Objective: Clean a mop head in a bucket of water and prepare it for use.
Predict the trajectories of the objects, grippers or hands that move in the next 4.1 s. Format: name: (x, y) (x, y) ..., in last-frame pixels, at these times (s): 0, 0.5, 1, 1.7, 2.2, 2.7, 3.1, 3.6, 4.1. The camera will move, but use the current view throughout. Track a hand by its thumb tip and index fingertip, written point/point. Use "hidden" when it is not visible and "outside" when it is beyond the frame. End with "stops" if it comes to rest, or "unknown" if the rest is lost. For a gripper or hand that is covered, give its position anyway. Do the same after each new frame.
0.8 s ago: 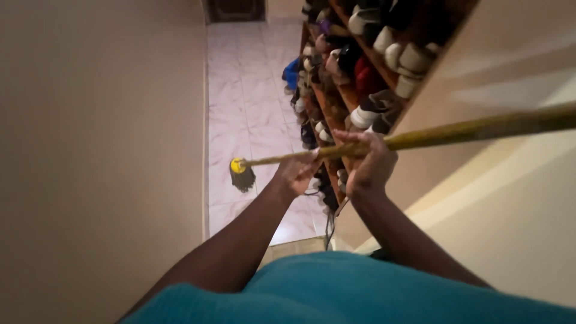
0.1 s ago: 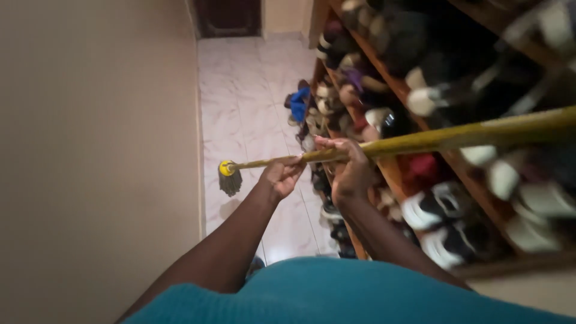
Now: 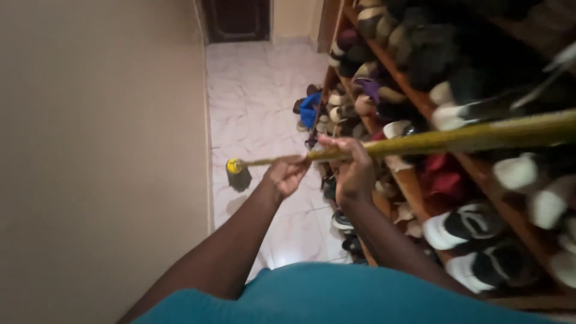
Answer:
string mop with yellow wooden handle: (295, 158) (267, 84) (261, 38) outside outside outside outside outside outside
left hand: (300, 153)/(301, 152) (276, 90)/(277, 91) (264, 51)/(267, 53) (245, 5)/(247, 7) outside outside outside outside outside
right hand: (346, 145)/(337, 145) (299, 58)/(292, 58) (279, 6)/(273, 9) outside outside outside outside outside outside

